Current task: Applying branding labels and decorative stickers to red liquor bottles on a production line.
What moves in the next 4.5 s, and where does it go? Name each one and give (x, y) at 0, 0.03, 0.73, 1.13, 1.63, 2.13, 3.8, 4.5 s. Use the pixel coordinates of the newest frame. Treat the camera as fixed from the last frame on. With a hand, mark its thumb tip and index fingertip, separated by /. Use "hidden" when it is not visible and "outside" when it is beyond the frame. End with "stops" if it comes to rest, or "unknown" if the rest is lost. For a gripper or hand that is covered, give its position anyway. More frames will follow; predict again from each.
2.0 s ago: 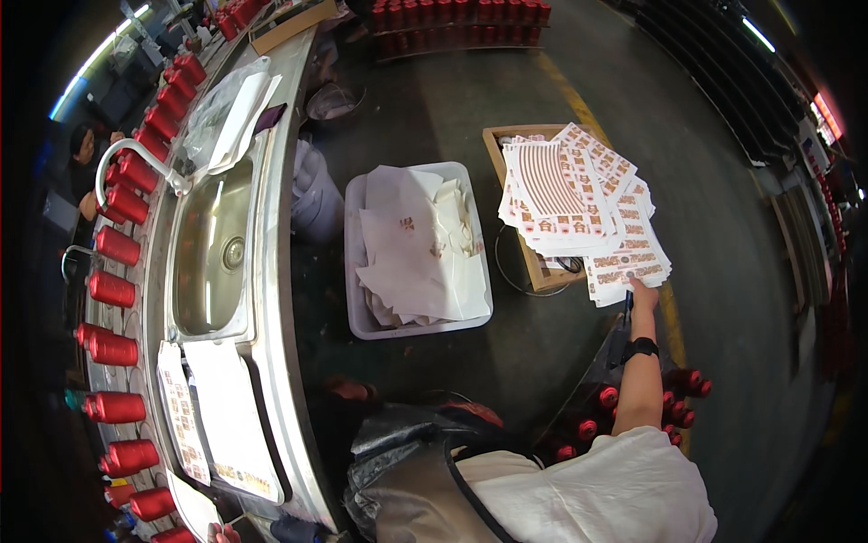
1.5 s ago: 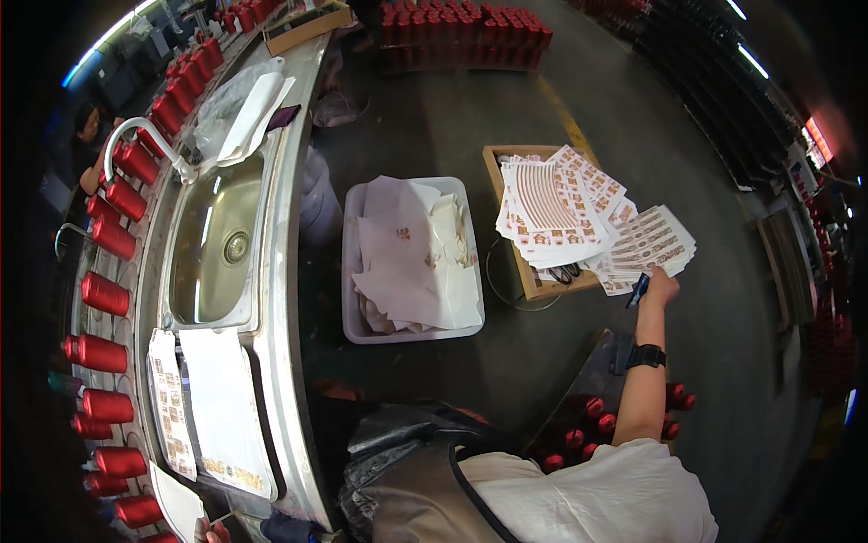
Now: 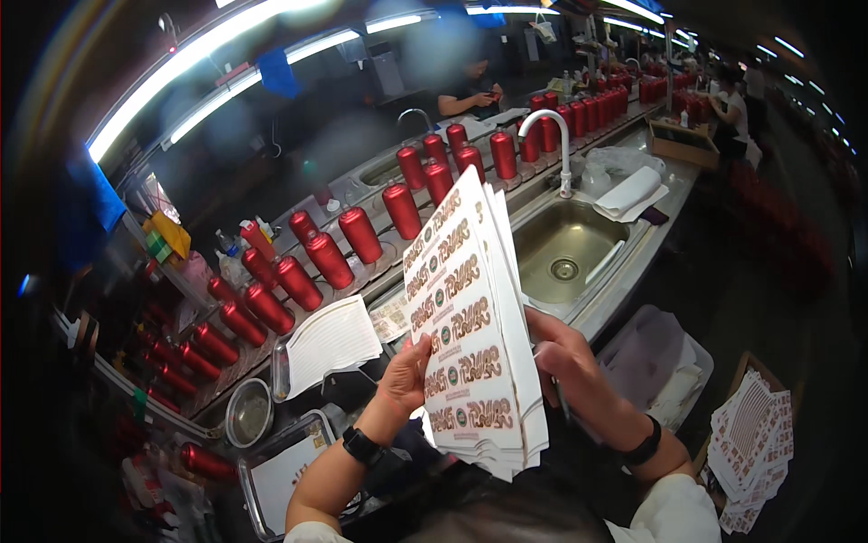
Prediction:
stack of printed decal sheets: (471, 326) (473, 331) (473, 346) (473, 321) (466, 228) (488, 281) (556, 269) (564, 255)
left hand: (428, 338)/(438, 326) (429, 340)/(439, 328) (428, 354)/(431, 334) (420, 339)/(413, 307) (400, 340)/(430, 318) (401, 327)/(423, 312) (232, 431)/(227, 411) (214, 533)/(202, 516)
right hand: (540, 354)/(504, 321) (533, 351)/(502, 321) (523, 364)/(500, 350) (518, 381)/(504, 362) (516, 352)/(503, 329) (503, 351)/(503, 311) (574, 274)/(574, 274) (589, 269)/(588, 267)

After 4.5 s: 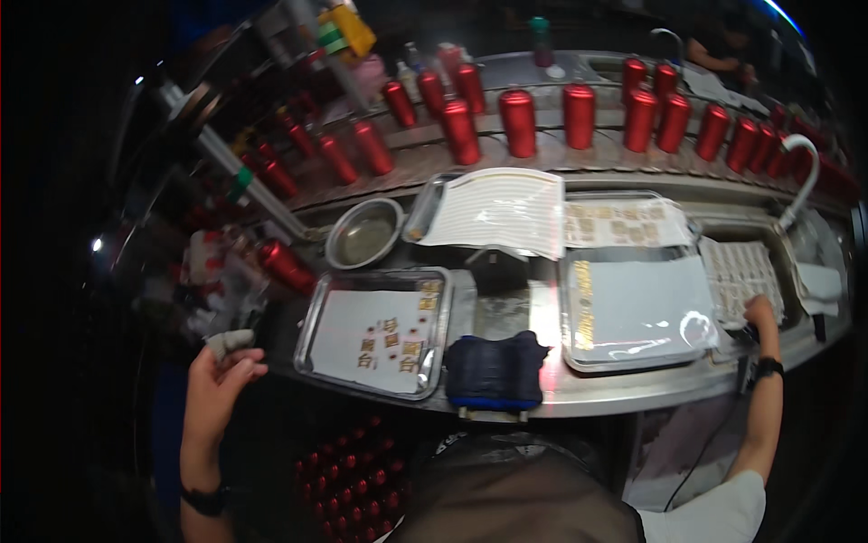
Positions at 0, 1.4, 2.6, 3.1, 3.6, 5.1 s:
stack of printed decal sheets: (739, 278) (723, 256) stops
red liquor bottle: (286, 266) (459, 339) (506, 336) stops
red liquor bottle: hidden hidden (608, 101) (608, 101) (567, 116) (482, 173)
red liquor bottle: hidden hidden (392, 137) (432, 136) (466, 128) (286, 158)
left hand: (245, 364)/(243, 338) (467, 296)/(450, 278) (385, 145)/(366, 148) (430, 102)/(418, 110) (470, 104)/(457, 109) (512, 240)/(491, 138)
right hand: (750, 313)/(750, 309) (477, 408)/(473, 329) (579, 331)/(589, 292) (597, 158)/(612, 126) (592, 115)/(599, 83) (564, 156)/(577, 163)

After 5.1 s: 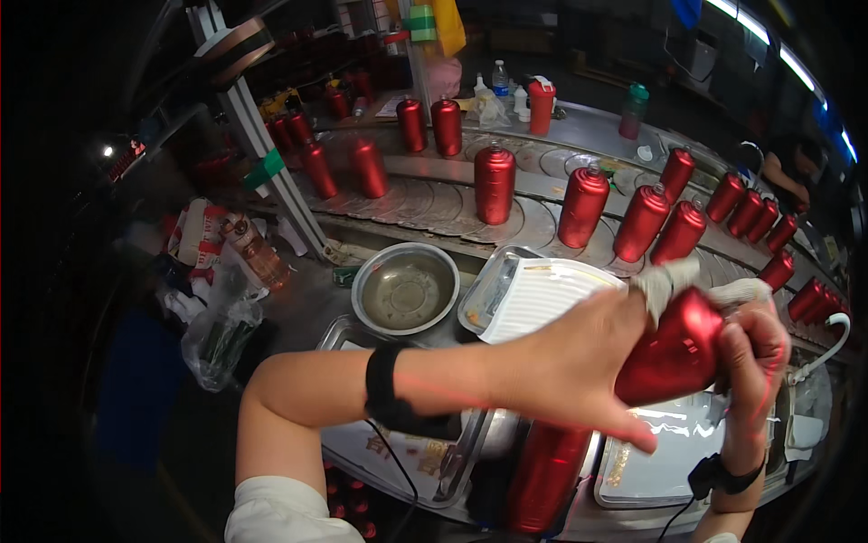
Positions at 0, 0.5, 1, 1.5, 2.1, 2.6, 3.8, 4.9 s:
red liquor bottle: (671, 350) (286, 422) (289, 292) (284, 285) stops
gold character decal: (406, 415) (406, 415) (406, 415) (406, 415) (406, 415) (389, 410) (375, 379) (528, 491)
blue squeegee card: hidden hidden (685, 465) (676, 479) (654, 500) (642, 490) (612, 512) hidden
left hand: (645, 420)/(670, 282) (317, 443)/(292, 345) (297, 282)/(269, 261) (298, 301)/(257, 265) (377, 394)/(372, 348) (367, 398)/(365, 361) (368, 373)/(383, 342) (475, 493)/(490, 453)
right hand: (723, 334)/(727, 343) (580, 386)/(576, 367) (702, 397)/(694, 399) (686, 419)/(678, 422) (665, 445)/(658, 447) (649, 436)/(643, 440) (615, 454)/(609, 456) (570, 475)/(576, 474)

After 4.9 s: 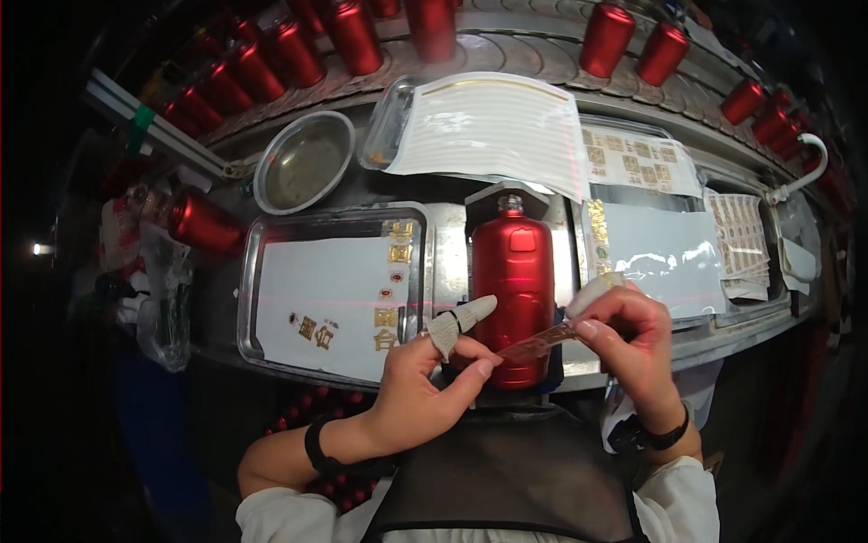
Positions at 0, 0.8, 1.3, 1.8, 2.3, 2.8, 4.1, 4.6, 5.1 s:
gold character decal: (533, 345) (518, 306) (523, 296) (521, 298) (517, 300) stops
left hand: (481, 368)/(482, 318) (516, 321)/(478, 246) stops
right hand: (578, 327)/(584, 325) (533, 276)/(541, 261) (534, 322)/(532, 250) (529, 330)/(529, 249) (524, 329)/(521, 250) (523, 328)/(518, 254) (519, 253)/(540, 231) stops

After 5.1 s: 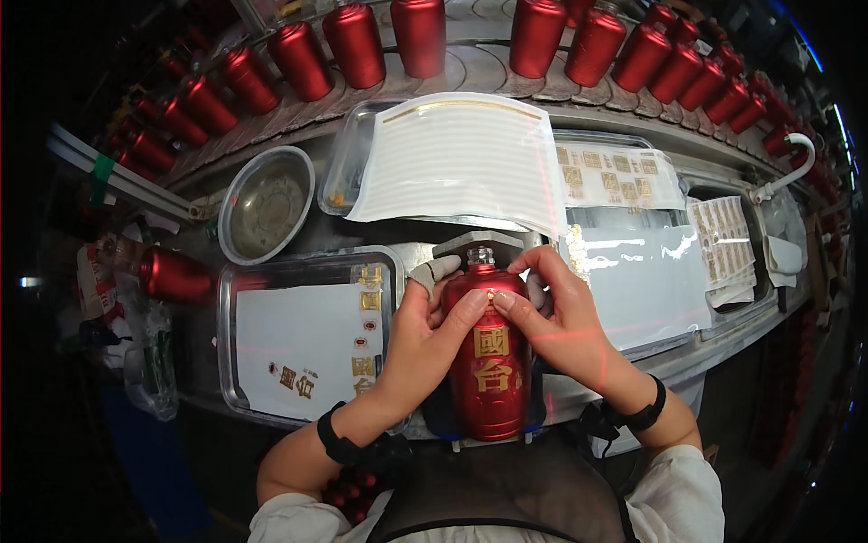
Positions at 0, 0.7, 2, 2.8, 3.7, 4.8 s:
left hand: (479, 297)/(459, 263) (498, 386)/(450, 298) (488, 319)/(454, 267) (489, 291)/(483, 266) (490, 389)/(448, 299) (493, 387)/(451, 304)
right hand: (500, 298)/(520, 272) (517, 375)/(531, 295) (504, 323)/(526, 280) (499, 306)/(513, 275) (511, 382)/(527, 312) (515, 376)/(529, 310)

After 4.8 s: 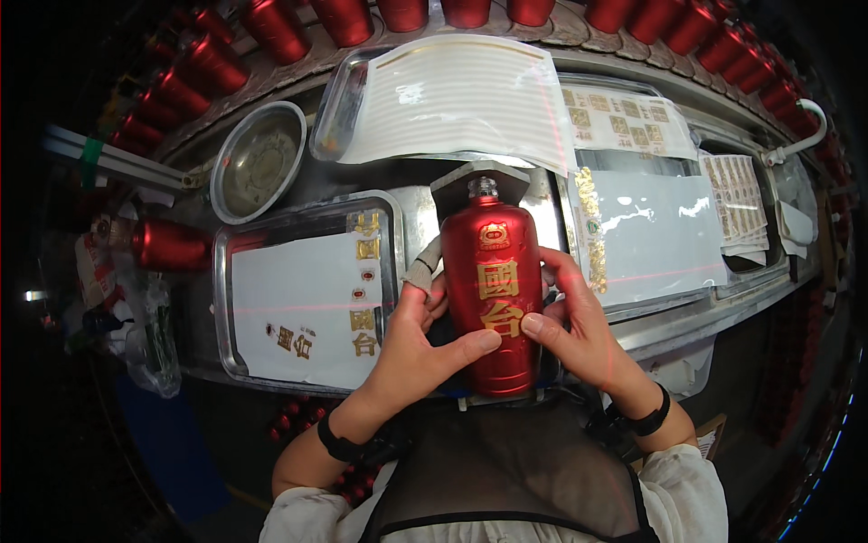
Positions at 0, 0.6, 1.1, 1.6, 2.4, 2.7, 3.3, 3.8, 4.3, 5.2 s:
blue squeegee card: hidden hidden hidden (582, 282) (538, 229) (511, 366) (512, 371) (589, 278) (568, 335) (555, 332)
left hand: (495, 331)/(449, 243) (488, 317)/(449, 241) (491, 319)/(450, 239) (505, 337)/(460, 257) (503, 336)/(456, 250) (454, 327)/(435, 247) (472, 316)/(451, 248) (501, 344)/(501, 292) (496, 343)/(495, 292) (487, 299)/(507, 255)
right hand: (520, 320)/(534, 250) (510, 327)/(535, 253) (529, 303)/(538, 257) (574, 295)/(594, 241) (537, 234)/(538, 201) (517, 379)/(512, 374) (524, 382)/(519, 371) (574, 280)/(589, 276) (554, 342)/(569, 325) (538, 335)/(556, 317)

